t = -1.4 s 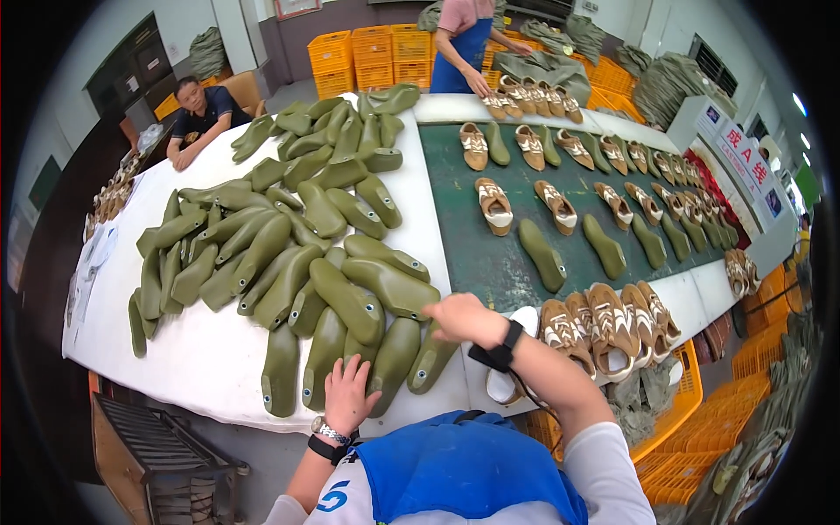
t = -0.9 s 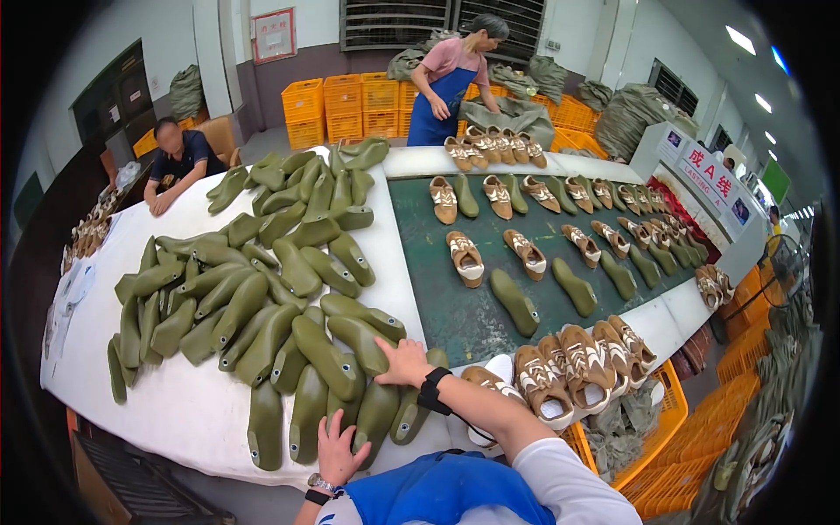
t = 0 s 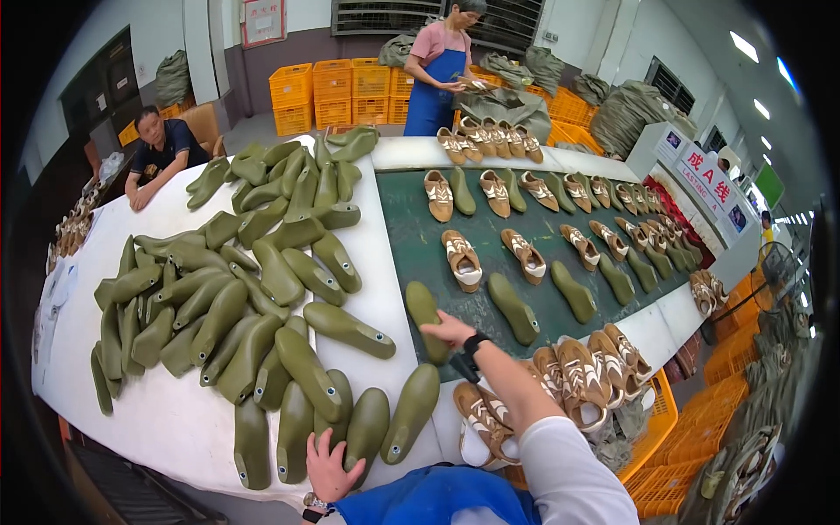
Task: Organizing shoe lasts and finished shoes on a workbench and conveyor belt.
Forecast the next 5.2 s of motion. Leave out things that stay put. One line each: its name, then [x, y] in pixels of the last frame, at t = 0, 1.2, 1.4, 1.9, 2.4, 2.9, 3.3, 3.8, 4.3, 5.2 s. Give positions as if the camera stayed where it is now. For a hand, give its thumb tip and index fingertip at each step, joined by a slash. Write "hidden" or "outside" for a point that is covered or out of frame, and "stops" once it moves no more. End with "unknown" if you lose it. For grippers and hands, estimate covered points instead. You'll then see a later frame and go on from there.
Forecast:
green shoe last: [427, 320] [445, 321] stops
brown and white sneaker: [483, 420] [495, 425] [511, 417] [514, 425] [525, 422] [515, 421] [495, 418] [466, 423] [454, 428] [461, 274]
left hand: [361, 463]/[342, 447] [460, 454]/[459, 428] [485, 447]/[483, 412] [468, 424]/[463, 396] [462, 427]/[454, 389] [471, 447]/[487, 441] [453, 424]/[465, 409] [437, 435]/[449, 407] [424, 424]/[425, 403] [357, 460]/[346, 439]
right hand: [426, 326]/[432, 312] [502, 423]/[496, 410] [508, 427]/[509, 406] [494, 438]/[496, 419] [492, 449]/[486, 450] [509, 429]/[522, 419] [491, 434]/[501, 412] [437, 476]/[441, 464] [435, 482]/[444, 463] [475, 300]/[481, 284]

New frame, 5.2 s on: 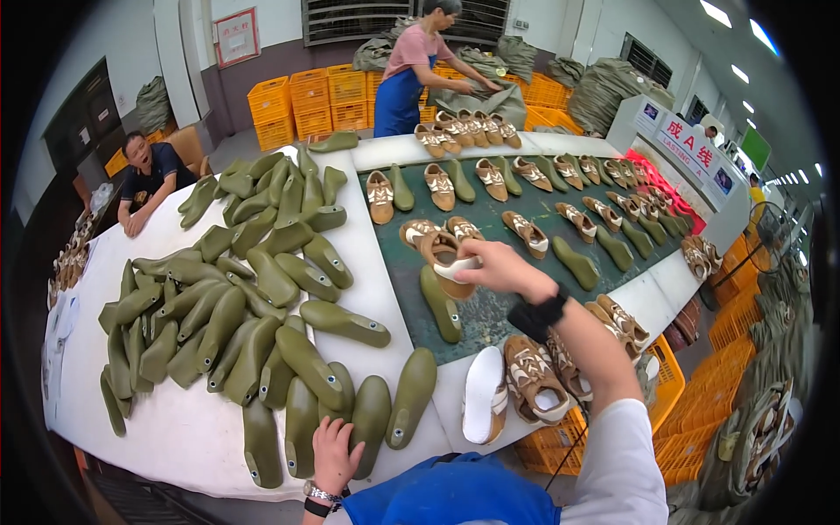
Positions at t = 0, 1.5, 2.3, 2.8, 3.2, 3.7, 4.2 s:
brown and white sneaker: [441, 256] [400, 258] stops
right hand: [458, 280]/[463, 264] [403, 478]/[381, 466] [356, 468]/[340, 458] [350, 456]/[337, 446] [342, 447]/[340, 445] [369, 428]/[366, 423] [222, 411]/[220, 407]

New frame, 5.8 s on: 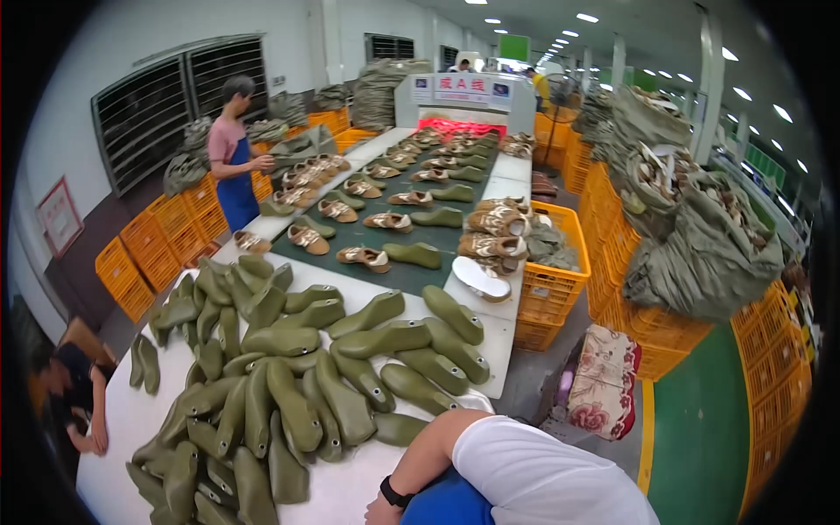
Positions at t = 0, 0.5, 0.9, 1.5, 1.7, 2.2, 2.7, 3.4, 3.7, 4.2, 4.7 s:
green shoe last: hidden outside [367, 510] [341, 414] [315, 377] [288, 407] stops
green shoe last: hidden [362, 478] [360, 480] [383, 373] [396, 369] [397, 368] [404, 361] [375, 372] hidden hidden hidden
green shoe last: outside outside outside outside outside outside outside outside [355, 412] [415, 366] [404, 379]
left hand: outside outside [401, 508]/[349, 507] [346, 427]/[326, 413] [299, 383]/[312, 367] [240, 368]/[243, 359] outside outside [366, 457]/[380, 443] outside outside
right hand: outside [422, 480]/[401, 484] [412, 481]/[374, 466] [415, 376]/[403, 349] [425, 370]/[414, 345] [433, 373]/[420, 347] [433, 361]/[418, 338] [390, 395]/[365, 374] [360, 388]/[350, 402] [416, 373]/[414, 343] [413, 387]/[407, 359]

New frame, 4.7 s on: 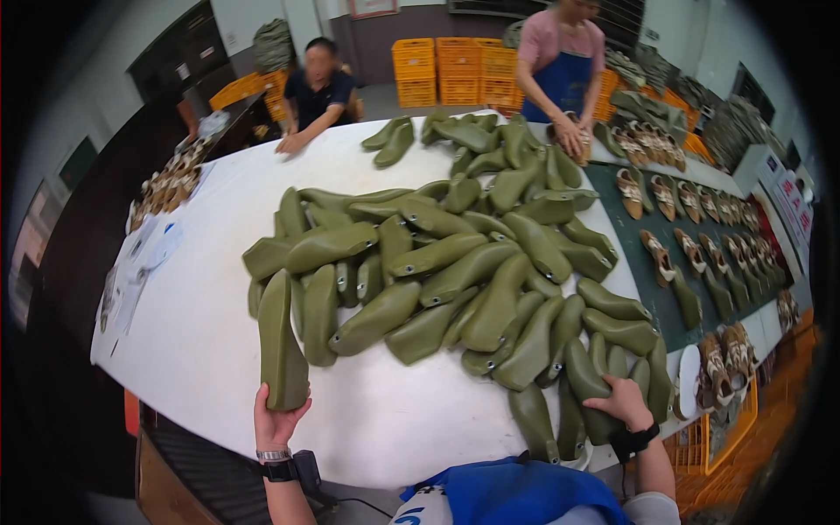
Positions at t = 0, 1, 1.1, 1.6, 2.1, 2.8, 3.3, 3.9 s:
green shoe last: [298, 304] [298, 304] [296, 300] [307, 306] [298, 325] [402, 358] [495, 314] [521, 181]
green shoe last: [256, 297] [256, 297] [256, 297] [256, 297] [256, 297] [254, 277] [253, 302] [487, 164]
left hand: [263, 382]/[286, 373] [316, 307]/[295, 302] [308, 318]/[294, 320] [309, 326]/[303, 329] [311, 333]/[309, 331] [279, 315]/[257, 296] [238, 320]/[248, 321] [472, 175]/[465, 172]
right hand: [587, 404]/[606, 379] [596, 407]/[613, 380] [593, 406]/[608, 379] [598, 405]/[615, 378] [600, 407]/[615, 380] [430, 403]/[424, 386] [518, 346]/[508, 333] [515, 199]/[520, 200]

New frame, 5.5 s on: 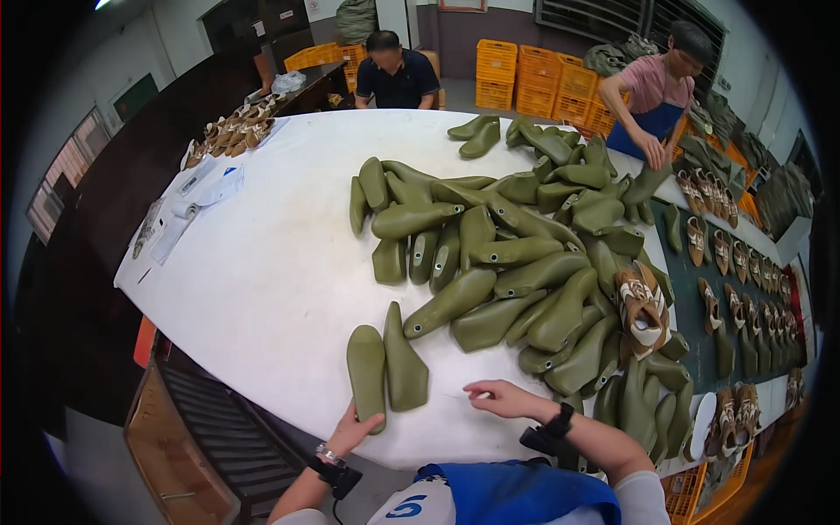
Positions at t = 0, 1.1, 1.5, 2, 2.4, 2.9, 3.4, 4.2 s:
green shoe last: [366, 377] [535, 409] [534, 402] [544, 396] [556, 390] [553, 379] [529, 397] [526, 391]
green shoe last: [404, 361] [493, 410] [492, 401] stops
green shoe last: [415, 218] [415, 218] [415, 218] [411, 278] [567, 202] [596, 183] stops
green shoe last: [445, 257] [445, 257] [445, 257] [461, 254] [475, 251] [494, 247] [420, 331] [462, 398]
green shoe last: [449, 302] [449, 302] [449, 302] [449, 302] [449, 302] [449, 302] [449, 302] [432, 244]
green shoe last: [390, 259] [390, 259] [390, 259] [390, 259] [390, 259] [390, 259] [390, 259] [392, 237]
left hand: [386, 417]/[372, 400] [497, 372]/[495, 352] [448, 264]/[427, 259] [383, 262]/[391, 275] [572, 184]/[560, 192] [509, 236]/[505, 223] [414, 352]/[406, 315] [424, 269]/[405, 238]
right hand: [471, 402]/[465, 387] [535, 427]/[547, 406] [533, 416]/[537, 402] [536, 410]/[535, 400] [529, 419]/[525, 401] [535, 416]/[532, 398] [510, 410]/[525, 378] [501, 424]/[524, 382]

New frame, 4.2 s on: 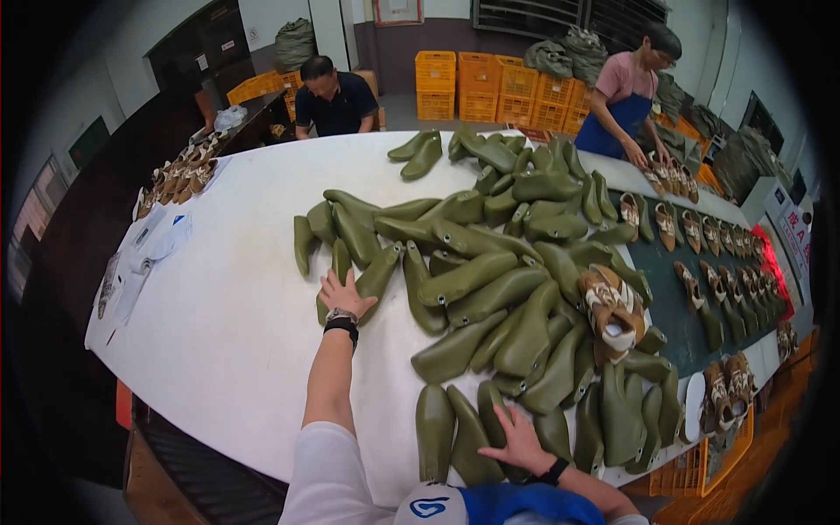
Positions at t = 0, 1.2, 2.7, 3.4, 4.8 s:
green shoe last: [375, 281] [396, 342] [392, 358] [392, 358] hidden
green shoe last: [335, 278] [348, 396] stops
green shoe last: [322, 222] [322, 222] [323, 221] [376, 356] hidden
left hand: [374, 304]/[350, 274] [413, 340]/[382, 313] [332, 239]/[314, 221] [309, 288]/[302, 290] [495, 221]/[489, 211]
right hand: [479, 452]/[495, 408] [482, 455]/[499, 408] [486, 463]/[503, 410] [484, 461]/[501, 409] [534, 436]/[536, 422]

